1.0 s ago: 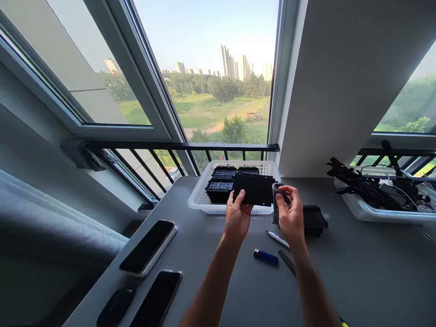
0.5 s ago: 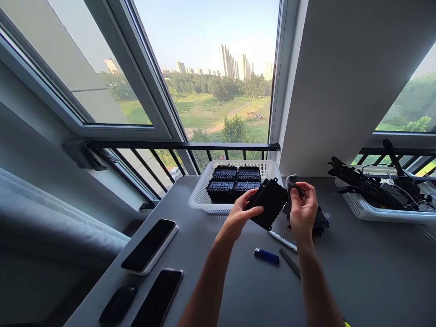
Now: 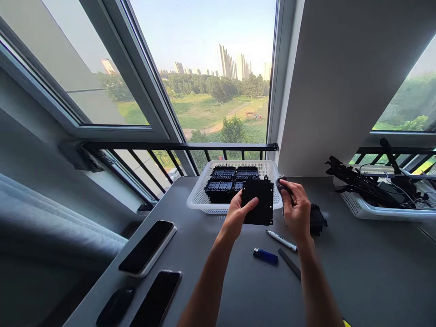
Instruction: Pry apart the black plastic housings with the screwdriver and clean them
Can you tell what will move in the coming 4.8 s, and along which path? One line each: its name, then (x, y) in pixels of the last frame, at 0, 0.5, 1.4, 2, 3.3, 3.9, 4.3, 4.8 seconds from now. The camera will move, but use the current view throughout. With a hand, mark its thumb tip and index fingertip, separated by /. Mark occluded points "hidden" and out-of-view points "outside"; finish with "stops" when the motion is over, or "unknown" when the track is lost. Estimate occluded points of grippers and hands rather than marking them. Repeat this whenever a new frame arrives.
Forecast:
black plastic housing: (258, 201) (252, 199) (249, 196) (244, 193) (266, 204) (253, 189) (246, 185) (255, 189)
gray cleaning cloth: (283, 187) (272, 190) (272, 199) (264, 199) (279, 188) (272, 190) (265, 190) (276, 192)
left hand: (260, 199)/(258, 188) (255, 196)/(252, 186) (251, 194)/(247, 184) (245, 191)/(241, 181) (273, 214)/(268, 193) (258, 202)/(252, 186) (237, 189)/(245, 192) (249, 194)/(235, 176)
right hand: (284, 191)/(280, 181) (273, 199)/(263, 187) (281, 203)/(268, 204) (270, 208)/(255, 199) (283, 193)/(275, 183) (271, 198)/(263, 191) (265, 198)/(260, 191) (277, 193)/(274, 187)

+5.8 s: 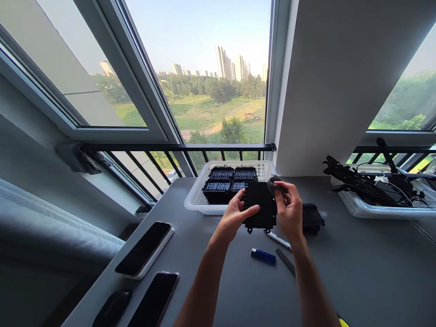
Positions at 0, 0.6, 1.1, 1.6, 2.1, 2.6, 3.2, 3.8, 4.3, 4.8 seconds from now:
black plastic housing: (260, 205) (245, 198) (232, 189) (255, 212) (243, 240) (245, 198) (241, 187) (253, 191) (258, 193) (252, 191)
gray cleaning cloth: (273, 185) (265, 194) (253, 289) (258, 295) stops
white marker pen: (279, 240) (279, 240) (279, 240) (279, 240) (279, 240) (279, 240) (275, 216) (295, 205) (278, 204) (289, 207)
left hand: (261, 206)/(253, 190) (246, 196)/(241, 185) (236, 195)/(227, 183) (245, 214)/(247, 225) (234, 240)/(239, 231) (237, 210)/(256, 198) (223, 186)/(242, 182) (235, 189)/(255, 187) (238, 191)/(260, 190) (235, 188)/(256, 187)
right hand: (278, 191)/(275, 184) (269, 206)/(258, 193) (258, 278)/(244, 269) (272, 218)/(268, 212) (267, 226)/(261, 214) (270, 223)/(272, 219) (276, 231)/(270, 225) (282, 205)/(278, 209) (262, 209)/(262, 214) (272, 206)/(268, 207)

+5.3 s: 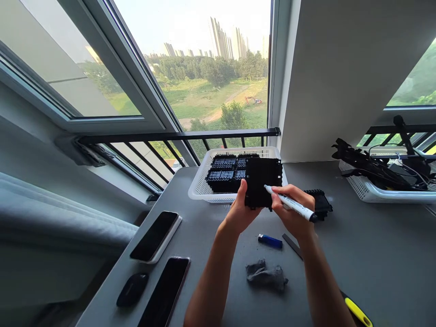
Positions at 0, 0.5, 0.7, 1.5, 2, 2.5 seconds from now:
black plastic housing: (264, 183) (273, 191) (275, 191) (251, 215) (241, 244) (226, 182)
white marker pen: (291, 203) (301, 197) (303, 196) hidden hidden (292, 237)
left hand: (244, 179)/(264, 178) (256, 183)/(276, 185) (259, 186)/(276, 186) (236, 206)/(257, 207) (226, 227)/(246, 237) (211, 180)/(209, 174)
right hand: (274, 196)/(271, 193) (287, 188)/(286, 179) (289, 186)/(286, 178) (294, 231)/(283, 213) (271, 231)/(266, 217) (236, 173)/(244, 182)

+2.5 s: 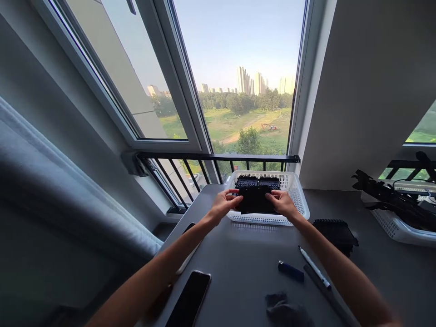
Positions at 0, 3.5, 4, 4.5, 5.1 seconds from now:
right hand: (264, 193)/(270, 201) outside (359, 267)/(347, 252) (351, 243)/(342, 238) (347, 251)/(335, 242)

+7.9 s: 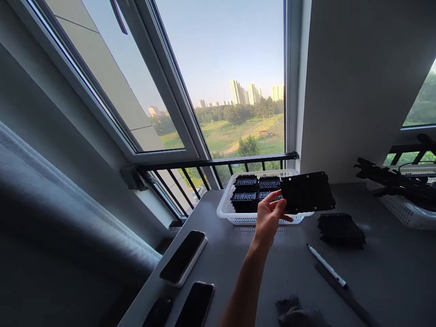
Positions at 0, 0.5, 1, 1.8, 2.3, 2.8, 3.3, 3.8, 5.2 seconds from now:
black plastic housing: (307, 193) (307, 192) (304, 192) (297, 191) (298, 193) (302, 197) (306, 198) (301, 194) (303, 194)
blue lighter: hidden hidden (421, 218) (340, 188) (284, 213) (286, 218) (289, 215) (295, 207) (292, 212)
left hand: (289, 198)/(285, 190) (288, 198)/(284, 190) (284, 198)/(280, 188) (283, 199)/(280, 190) (281, 202)/(276, 194) (280, 206)/(276, 197) (284, 208)/(279, 200) (283, 204)/(282, 199) (286, 204)/(285, 200)

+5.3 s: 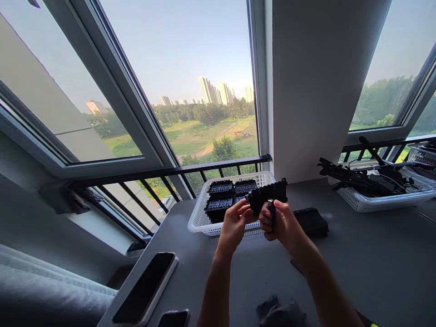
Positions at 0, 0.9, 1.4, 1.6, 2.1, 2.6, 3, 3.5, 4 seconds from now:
black plastic housing: (267, 197) (265, 202) (259, 199) (263, 199) (269, 201) (269, 202) (266, 201) (261, 198) (251, 195)
blue lighter: (271, 213) (289, 199) (276, 210) (266, 217) (271, 218) (271, 217) (274, 215) (273, 213) (278, 205)
left hand: (256, 208)/(253, 201) (260, 206)/(259, 202) (257, 208)/(255, 202) (261, 212)/(258, 206) (259, 216)/(260, 212) (257, 216)/(262, 210) (256, 214)/(259, 209) (255, 210)/(253, 206) (252, 204)/(236, 194)
right hand: (272, 202)/(270, 216) (277, 199)/(282, 202) (277, 201)/(272, 216) (265, 208)/(265, 220) (269, 210)/(271, 219) (272, 208)/(272, 216) (278, 203)/(275, 213) (272, 201)/(271, 213) (259, 211)/(271, 206)

